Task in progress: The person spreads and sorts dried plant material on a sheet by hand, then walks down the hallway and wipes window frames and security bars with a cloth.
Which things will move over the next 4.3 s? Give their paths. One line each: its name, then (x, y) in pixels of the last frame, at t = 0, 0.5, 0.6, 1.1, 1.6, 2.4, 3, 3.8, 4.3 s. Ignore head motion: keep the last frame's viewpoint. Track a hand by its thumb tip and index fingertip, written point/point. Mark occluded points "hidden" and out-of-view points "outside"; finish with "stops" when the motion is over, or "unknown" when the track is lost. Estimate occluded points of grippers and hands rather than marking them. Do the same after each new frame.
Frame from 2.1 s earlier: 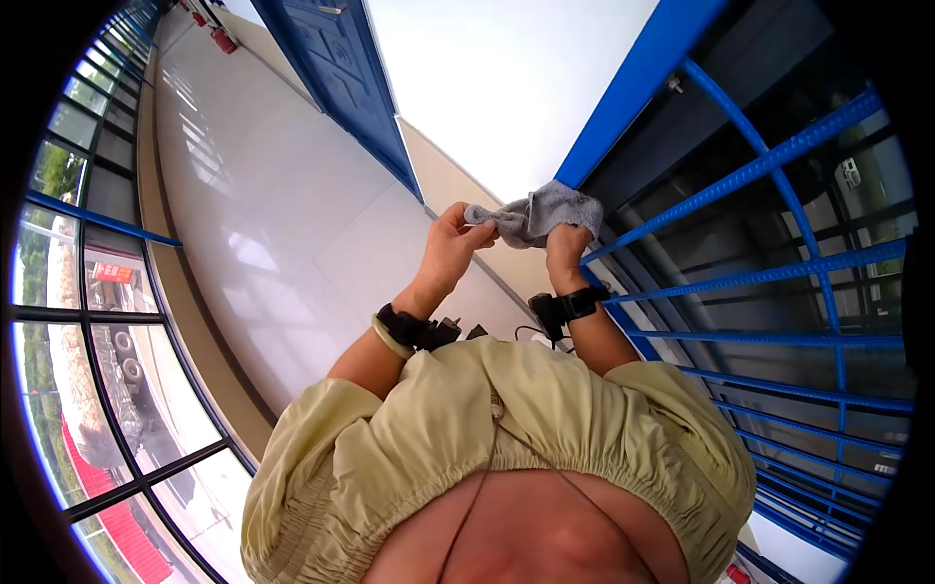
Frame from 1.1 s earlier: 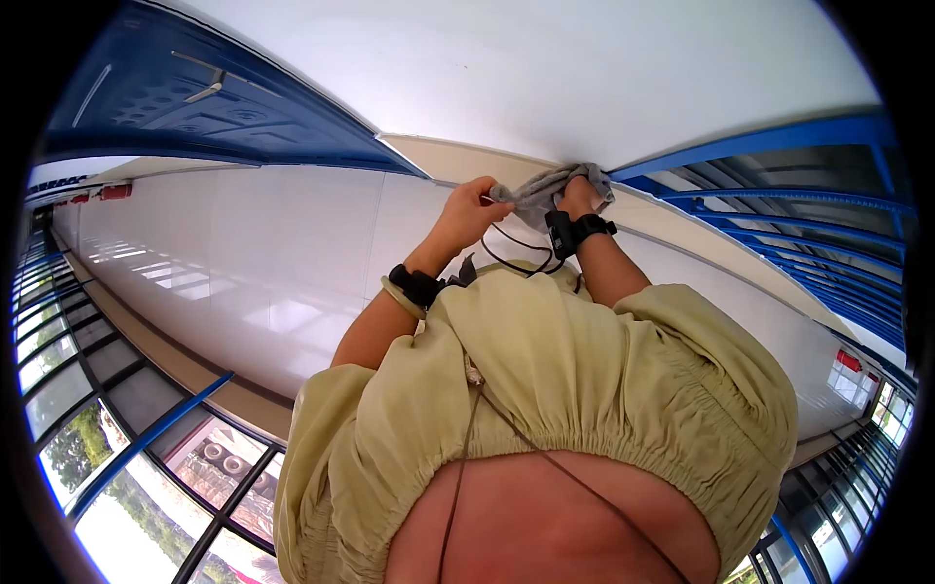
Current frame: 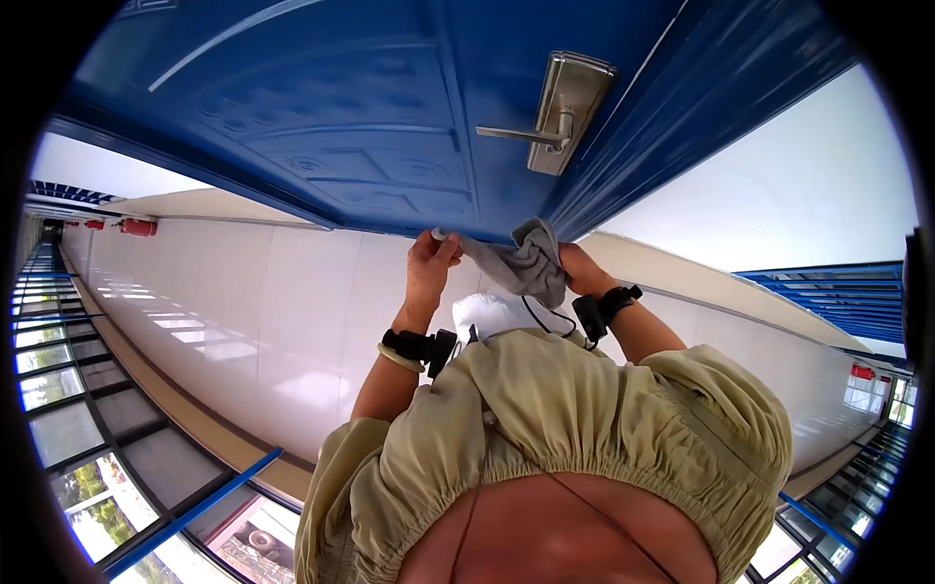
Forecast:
gray cleaning cloth: (522, 263) (386, 226) (338, 226) (217, 290) (213, 244) (185, 233) (206, 207) (154, 211) (135, 214)
left hand: (454, 234)/(455, 237) (323, 229)/(317, 224) (291, 249)/(284, 236) (205, 289)/(228, 271) (182, 255)/(183, 252) (166, 237)/(170, 238) (177, 211)/(187, 209) (139, 220)/(144, 218) (123, 223)/(127, 221)
right hand: (542, 241)/(531, 251) (415, 194)/(405, 199) (366, 186)/(357, 192) (203, 295)/(200, 291) (234, 223)/(242, 220) (206, 215)/(208, 215) (230, 196)/(242, 193) (166, 197)/(175, 197) (143, 203)/(152, 202)

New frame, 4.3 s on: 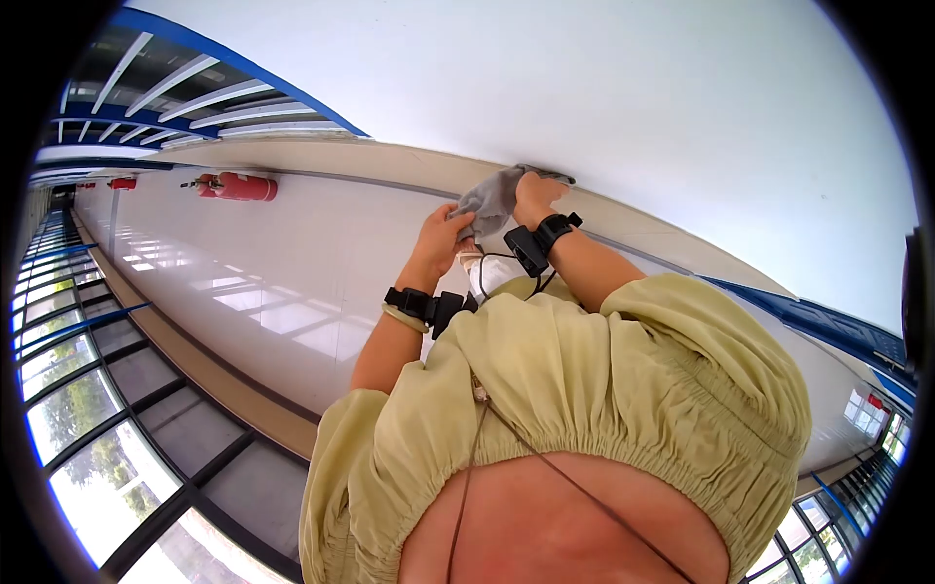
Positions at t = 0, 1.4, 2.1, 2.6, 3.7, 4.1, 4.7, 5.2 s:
gray cleaning cloth: (495, 197) (351, 169) (331, 143) (336, 148) (341, 117) (297, 137) (203, 124) (184, 105)
left hand: (469, 217)/(468, 212) (309, 167)/(322, 163) (307, 132)/(319, 133) (291, 142)/(306, 138) (275, 119)/(291, 114) (256, 123)/(273, 124) (179, 130)/(203, 149) (171, 133)/(189, 142)
right hand: (528, 178)/(548, 184) (407, 157)/(407, 157) (370, 123)/(375, 115) (415, 130)/(415, 115) (493, 109)/(484, 90) (367, 101)/(363, 82) (223, 93)/(217, 70) (194, 85)/(187, 74)

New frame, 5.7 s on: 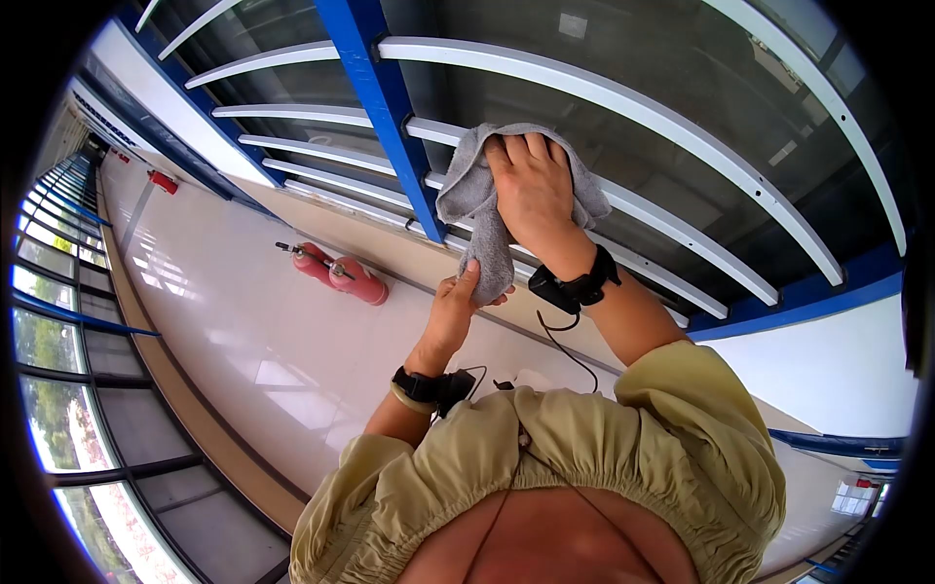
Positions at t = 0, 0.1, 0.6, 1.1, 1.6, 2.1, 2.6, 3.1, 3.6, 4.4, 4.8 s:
gray cleaning cloth: (484, 190) (450, 184) (432, 197) (655, 281) (628, 311) (437, 230) (557, 279) (757, 336) (611, 161) (819, 262) (768, 170)
left hand: (472, 261)/(501, 267) (442, 247)/(473, 253) (421, 238)/(439, 261) (617, 307)/(606, 326) (600, 317)/(588, 334) (431, 253)/(441, 275) (538, 298)/(534, 317) (672, 339)/(657, 358) (546, 230)/(553, 264) (695, 294)/(686, 325) (665, 259)/(656, 303)
right hand: (498, 171)/(494, 144) (457, 156)/(453, 130) (436, 209)/(432, 190) (665, 296)/(673, 274) (623, 310)/(638, 294) (442, 227)/(450, 217) (570, 287)/(571, 272) (781, 346)/(796, 324) (618, 139)/(645, 102) (835, 198)/(878, 240) (787, 102)/(833, 82)

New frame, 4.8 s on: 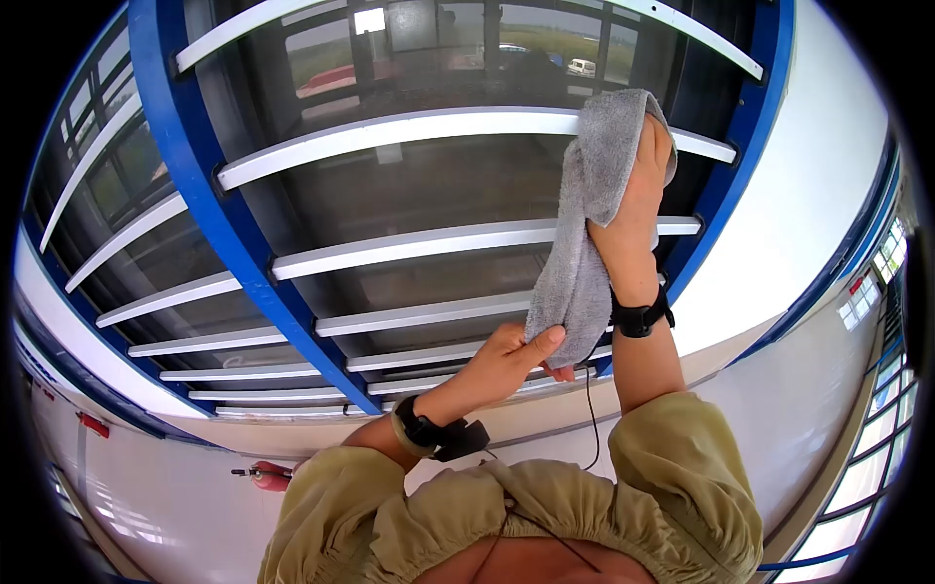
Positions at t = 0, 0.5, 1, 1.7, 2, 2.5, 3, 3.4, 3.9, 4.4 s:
gray cleaning cloth: (590, 219) (252, 281) (275, 269) (103, 314) (88, 342) (120, 354) (216, 337) (206, 371) (134, 378) (250, 395)
left hand: (556, 329)/(571, 359) (264, 379)/(302, 384) (260, 378)/(292, 387) (129, 376)/(148, 383) (103, 384)/(116, 383) (137, 385)/(152, 398) (205, 394)/(228, 415) (196, 407)/(211, 429) (146, 405)/(156, 415) (237, 426)/(248, 444)
right hand: (580, 158)/(606, 114) (229, 217)/(218, 170) (261, 244)/(261, 200) (89, 278)/(82, 268) (70, 301)/(64, 288) (113, 334)/(104, 325) (238, 310)/(217, 286) (224, 354)/(210, 330) (136, 375)/(126, 361) (269, 390)/(251, 366)

